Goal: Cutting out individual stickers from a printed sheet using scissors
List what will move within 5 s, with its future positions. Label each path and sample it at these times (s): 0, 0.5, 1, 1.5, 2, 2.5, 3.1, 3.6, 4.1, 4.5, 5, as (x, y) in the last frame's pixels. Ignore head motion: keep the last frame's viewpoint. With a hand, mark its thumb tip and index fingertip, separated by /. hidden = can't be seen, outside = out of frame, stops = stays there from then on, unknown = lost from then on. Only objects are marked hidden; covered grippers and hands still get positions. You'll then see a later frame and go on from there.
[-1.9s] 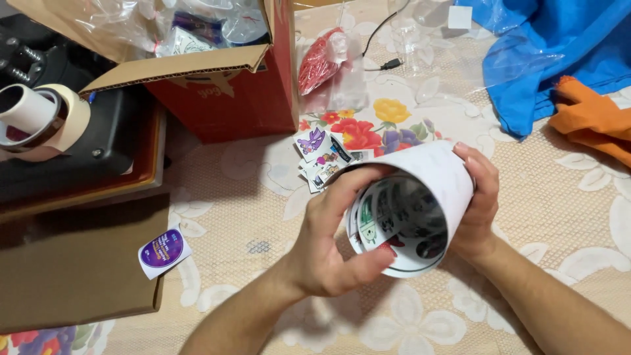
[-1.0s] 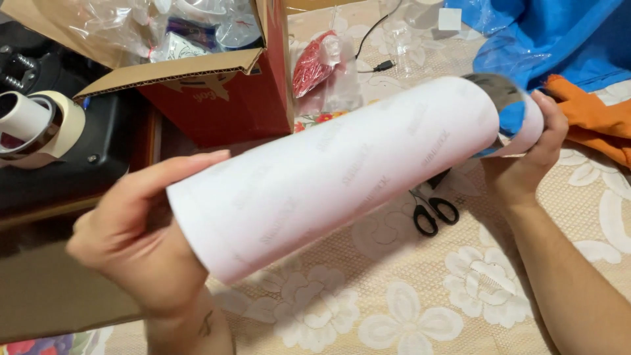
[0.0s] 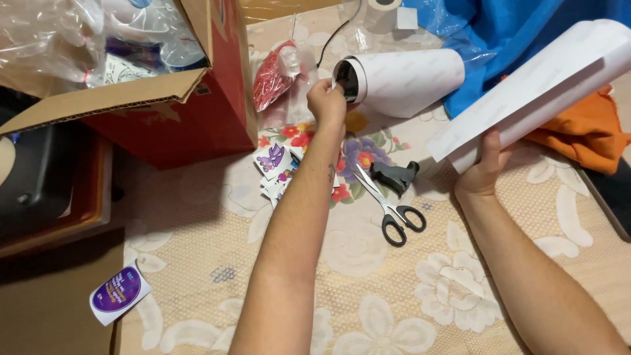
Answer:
white roll of sticker sheets: (402, 81) (378, 63) (391, 62) (397, 81) stops
curled cartoon sticker sheet: (532, 94) (531, 96) (536, 96) (503, 100) (322, 211) (323, 233) (345, 196) (334, 192) (319, 258) (308, 254) (325, 264)
left hand: (341, 89)/(346, 81) (307, 78)/(314, 74) (337, 95)/(344, 91) (322, 106)/(296, 84) (315, 261)/(299, 220) (269, 233)/(249, 202) (297, 249)/(292, 215) (275, 249)/(285, 217) (258, 237)/(265, 227) (271, 243)/(258, 197) (318, 250)/(286, 199)
right hand: (493, 128)/(505, 106) (498, 131)/(506, 106) (489, 130)/(499, 105) (451, 148)/(481, 113) (342, 273)/(353, 198) (365, 282)/(344, 216) (381, 238)/(366, 190) (350, 251)/(389, 184) (346, 284)/(357, 227) (328, 304)/(323, 268) (314, 340)/(301, 327)

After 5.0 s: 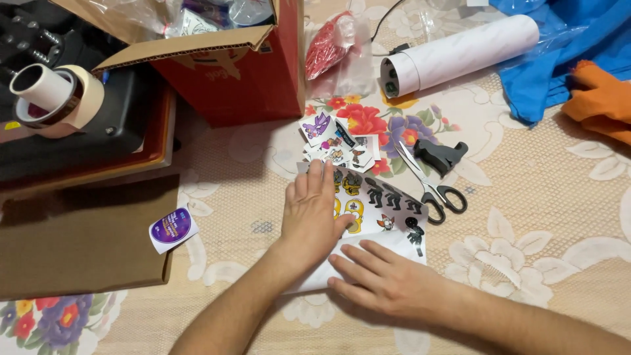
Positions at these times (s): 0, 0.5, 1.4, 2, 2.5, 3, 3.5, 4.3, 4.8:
curled cartoon sticker sheet: (363, 229) (363, 237) (349, 251) (364, 230) (372, 229) (371, 206) (350, 228) (341, 232) (338, 232)
black-handled scissors: (430, 186) (430, 186) (485, 208) (466, 187) (463, 183) (488, 162) (476, 179) (461, 294) (450, 285)
left hand: (355, 218)/(330, 165) (395, 253)/(378, 195) (388, 310)/(400, 225) (364, 314)/(390, 265) (358, 234)/(383, 222) (333, 172)/(340, 163) (324, 198)/(349, 180) (297, 196)/(318, 176) (297, 194)/(308, 185)
right hand: (346, 294)/(335, 281) (431, 226)/(420, 213) (452, 239)/(455, 203) (441, 205)/(445, 188) (435, 200)/(445, 184) (455, 184)/(470, 166) (448, 201)/(458, 181) (452, 314)/(458, 311) (426, 306)/(444, 299)

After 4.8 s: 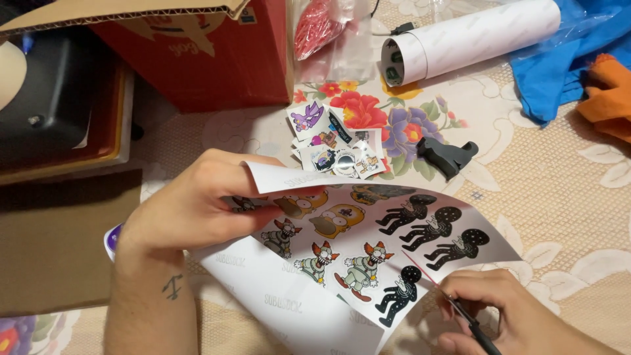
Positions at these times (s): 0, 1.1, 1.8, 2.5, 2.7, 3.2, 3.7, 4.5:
curled cartoon sticker sheet: (340, 264) (339, 268) (327, 271) (344, 268) (346, 271) (351, 276) (352, 279) (359, 278)
black-handled scissors: (461, 314) (461, 310) (462, 313) (474, 317) (476, 318) (475, 323) (473, 320) (475, 307)
left hand: (288, 214)/(303, 203) (288, 219)/(304, 206) (296, 221)/(325, 196) (314, 215)/(351, 194) (315, 218)/(351, 195) (320, 224)/(362, 200) (325, 228)/(367, 205) (332, 227)/(373, 200)
right hand: (433, 336)/(451, 324) (445, 329)/(458, 332) (442, 323)/(448, 333) (444, 326)/(468, 333) (458, 329)/(471, 334) (433, 347)/(449, 332) (460, 309)/(483, 319) (489, 315)/(450, 301)

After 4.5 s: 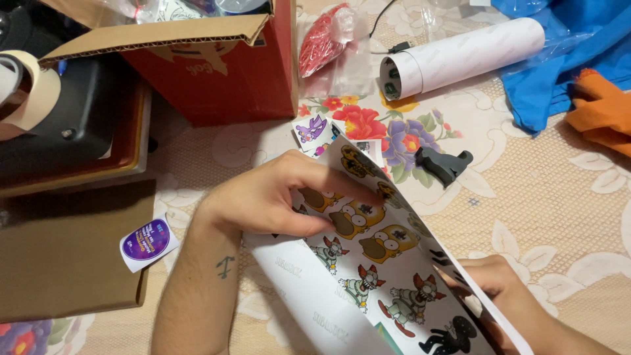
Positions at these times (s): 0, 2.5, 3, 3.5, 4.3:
curled cartoon sticker sheet: (360, 276) (439, 272) (446, 279) (449, 281) (437, 276)
black-handled scissors: (472, 307) hidden hidden (462, 203) (448, 169)
strip of three black figure stickers: hidden (536, 204) (537, 210) (542, 211) (448, 211)
left hand: (335, 229)/(372, 203) (376, 259)/(382, 215) (382, 267)/(388, 224) (384, 269)/(388, 226) (379, 260)/(379, 201)

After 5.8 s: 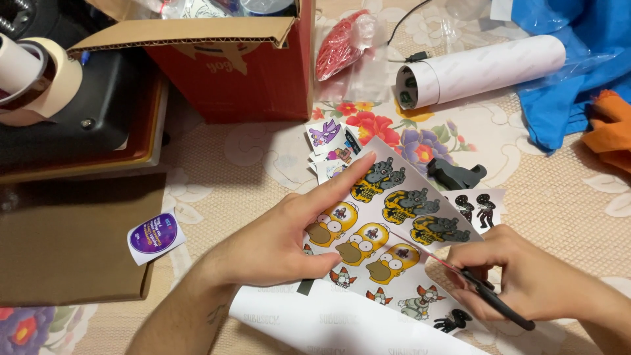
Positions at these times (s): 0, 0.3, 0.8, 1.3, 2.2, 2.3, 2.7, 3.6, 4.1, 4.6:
curled cartoon sticker sheet: (370, 276) (370, 278) (373, 282) (374, 283) (375, 288) (375, 289) (375, 296) (374, 302) (374, 312) (372, 313)
black-handled scissors: (456, 269) (459, 275) (454, 276) (452, 276) (448, 282) (449, 283) (454, 289) (457, 288) (450, 300) (450, 299)
strip of three yellow-gray stickers: hidden hidden hidden hidden hidden hidden hidden (439, 234) (438, 253) (437, 251)
left hand: (331, 258)/(372, 156) (332, 260)/(375, 160) (334, 264)/(378, 168) (335, 263)/(379, 166) (343, 268)/(387, 180) (341, 270)/(388, 183) (338, 274)/(393, 194) (374, 278)/(398, 192) (374, 262)/(409, 221) (375, 264)/(406, 220)
right hand: (449, 291)/(469, 291) (449, 295)/(473, 299) (447, 299)/(460, 301) (444, 295)/(460, 298) (441, 302)/(437, 289) (443, 303)/(437, 285) (442, 307)/(450, 305) (447, 307)/(447, 269) (452, 307)/(472, 303) (443, 306)/(449, 299)

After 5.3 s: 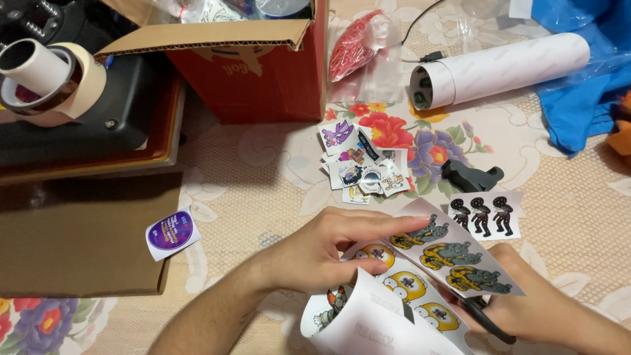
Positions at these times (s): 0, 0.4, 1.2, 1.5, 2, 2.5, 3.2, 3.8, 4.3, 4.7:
curled cartoon sticker sheet: (383, 314) (386, 315) (372, 288) (379, 284) (358, 291) (272, 238) (263, 218) stops
black-handled scissors: (460, 301) (460, 302) (480, 243) (506, 225) (529, 208) (402, 172) (445, 200) (483, 202) (408, 270) (408, 269)
strip of three yellow-gray stickers: (454, 253) (457, 257) (381, 167) (388, 177) (379, 164) (376, 164) (418, 183) (396, 204) (395, 217) (397, 215)
left hand: (390, 266)/(423, 223) (394, 273)/(427, 227) (330, 212)/(342, 143) (331, 206)/(355, 184) (295, 209)/(306, 223) (222, 174)/(234, 182) (394, 201)/(389, 187) (401, 207)/(392, 212) (394, 215)/(384, 220) (396, 218)/(389, 215)
right hand: (441, 298)/(449, 294) (436, 299)/(443, 293) (463, 257)/(470, 257) (471, 236)/(478, 230) (488, 217)/(498, 204) (384, 184)/(400, 183) (401, 213)/(420, 210) (440, 204)/(459, 210) (380, 296)/(390, 270) (383, 294)/(396, 275)

